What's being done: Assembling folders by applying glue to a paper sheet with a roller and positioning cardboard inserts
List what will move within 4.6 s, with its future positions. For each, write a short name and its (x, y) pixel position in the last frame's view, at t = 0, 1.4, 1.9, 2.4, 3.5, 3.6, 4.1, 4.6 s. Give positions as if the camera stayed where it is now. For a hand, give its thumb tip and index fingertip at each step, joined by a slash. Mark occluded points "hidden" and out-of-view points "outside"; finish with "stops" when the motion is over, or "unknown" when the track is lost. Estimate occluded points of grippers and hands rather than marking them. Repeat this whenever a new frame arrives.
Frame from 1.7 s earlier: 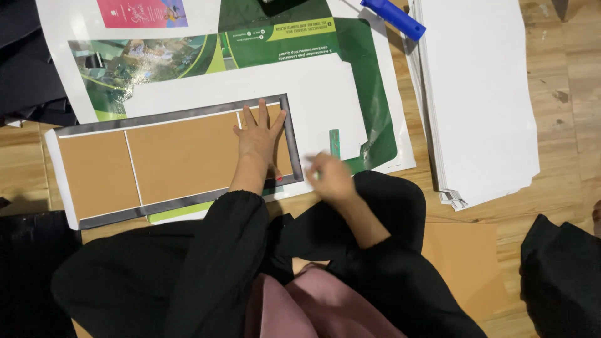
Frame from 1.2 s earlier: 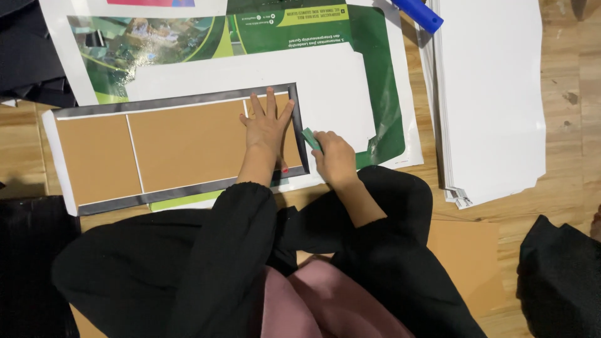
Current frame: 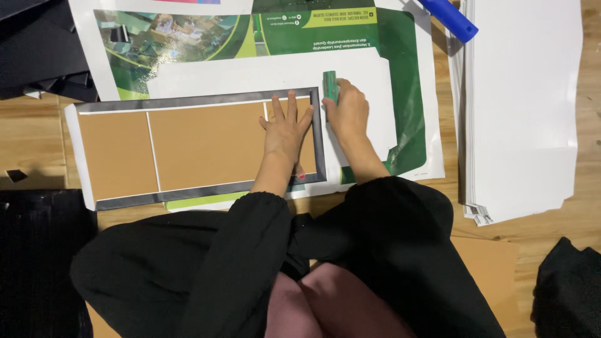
small flat green tool: (330, 89) (313, 161) (319, 184) (314, 99) (320, 181) (319, 180) (334, 158) (326, 83)
left hand: (290, 174)/(311, 109) (283, 168)/(313, 108) (291, 176)/(311, 109) (294, 177)/(310, 110) (297, 179)/(305, 108) (299, 181)/(306, 107) (297, 179)/(302, 106) (295, 178)/(296, 104)
right hand: (326, 102)/(338, 82) (316, 176)/(314, 157) (317, 196)/(318, 176) (316, 111)/(315, 87) (329, 195)/(323, 180) (329, 195)/(323, 181) (331, 175)/(339, 145) (321, 94)/(327, 68)

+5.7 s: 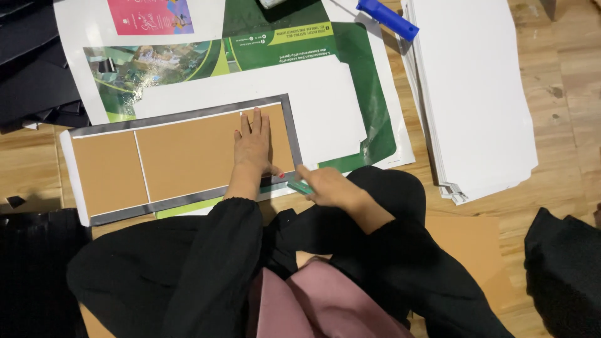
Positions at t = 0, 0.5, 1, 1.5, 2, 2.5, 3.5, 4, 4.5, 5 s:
brown cardboard folder with black edges: (184, 158) (184, 158) (191, 158) (194, 163) (169, 51) (174, 83) (189, 148) stops
small flat green tool: (303, 189) (337, 133) stops
left hand: (281, 178)/(264, 117) (282, 187)/(261, 155) (297, 198)/(269, 166) (296, 143)/(299, 139) (52, 110)/(64, 106) outside (268, 165)/(251, 128) (286, 164)/(267, 131) (285, 165)/(266, 133) (284, 167)/(267, 137)
right hand: (308, 199)/(303, 179) (321, 137)/(324, 132) (289, 153)/(298, 145) (289, 169)/(295, 152) (355, 113)/(324, 116) (383, 114)/(328, 110) (300, 151)/(308, 134) (300, 149)/(308, 137) (324, 121)/(325, 118) (359, 39)/(373, 10)

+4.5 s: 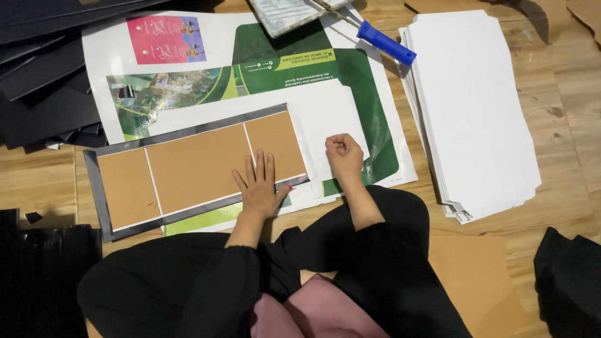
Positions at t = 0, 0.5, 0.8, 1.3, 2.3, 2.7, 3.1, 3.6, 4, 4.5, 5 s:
glue roller with blue handle: (367, 32) (367, 32) (368, 40) (385, 39) (444, 80) (434, 79) (455, 86) (453, 116) (455, 140) (469, 144) (468, 149)
right hand: (328, 144)/(329, 141) (361, 67)/(374, 41) (364, 55)/(380, 39) (391, 59)/(401, 45) (457, 89)/(487, 70) (452, 79)/(474, 65) (480, 86)/(500, 68) (480, 112)/(496, 102) (473, 144)/(493, 131) (491, 148)/(509, 132) (493, 154)/(510, 140)

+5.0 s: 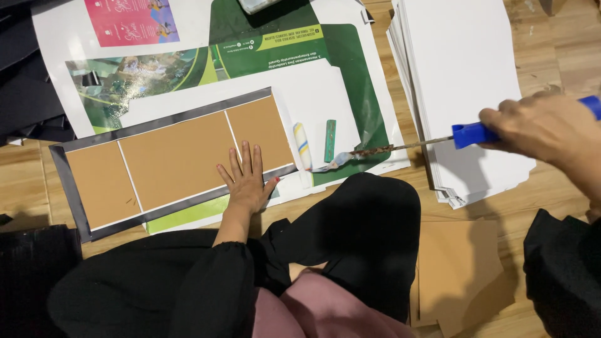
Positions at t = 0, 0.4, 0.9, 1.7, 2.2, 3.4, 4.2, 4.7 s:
brown cardboard folder with black edges: (177, 161) (177, 161) (177, 161) (177, 161) (177, 161) (183, 146) (184, 150) (182, 156)
glue roller with blue handle: (463, 135) (448, 133) (438, 94) (428, 51) outside (338, 29) stops
left hand: (276, 177)/(256, 146) (276, 177)/(256, 146) (277, 177)/(255, 147) (278, 177)/(257, 147) (275, 178)/(258, 147) (253, 120)/(258, 87) (276, 121)/(288, 116) (267, 123)/(279, 116)
right hand: (489, 140)/(508, 125) (471, 138)/(491, 124) (453, 102)/(482, 88) (457, 42)/(476, 32) (415, 3)/outside (290, 157)/(306, 130) (290, 159)/(296, 135) (283, 173)/(288, 140)

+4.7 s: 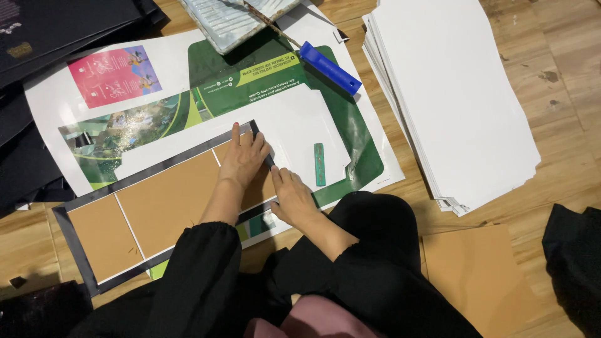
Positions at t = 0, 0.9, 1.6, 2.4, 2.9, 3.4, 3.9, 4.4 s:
small flat green tool: (319, 164) (317, 158) (259, 131) (281, 195) (276, 142) (252, 142) (271, 190) (276, 165)
left hand: (252, 156)/(264, 146) (267, 188)/(269, 161) (266, 183)/(264, 161) (259, 184)/(261, 162) (259, 185)/(261, 163) (258, 187)/(253, 157) (253, 184)/(245, 149) (254, 185)/(243, 150)
right hand: (273, 204)/(274, 171) (312, 165)/(318, 154) (267, 141)/(262, 127) (287, 202)/(284, 191) (275, 153)/(277, 130) (262, 153)/(255, 142) (279, 199)/(276, 191) (274, 173)/(273, 153)

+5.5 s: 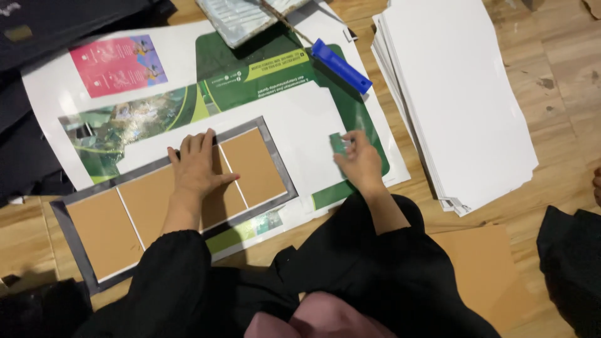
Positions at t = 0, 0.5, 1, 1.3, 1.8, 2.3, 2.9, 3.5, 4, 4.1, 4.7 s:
brown cardboard folder with black edges: (178, 202) (163, 204) (164, 178) (165, 162) (169, 172) (124, 124) (202, 142) stops
small flat green tool: (339, 147) (344, 149) (350, 157) (350, 157) (350, 157) (350, 157) (343, 152) (259, 174) (289, 187) (306, 168) hidden
left hand: (238, 181)/(212, 130) (204, 168)/(184, 159) unknown
right hand: (334, 162)/(342, 144) (343, 157)/(346, 141) (331, 152)/(312, 147) (312, 172)/(308, 163) (303, 178)/(305, 165) (252, 237)/(257, 248) (336, 159)/(349, 142) (277, 179)/(263, 168) (294, 193)/(287, 174) (304, 178)/(306, 155) (298, 208)/(286, 195)

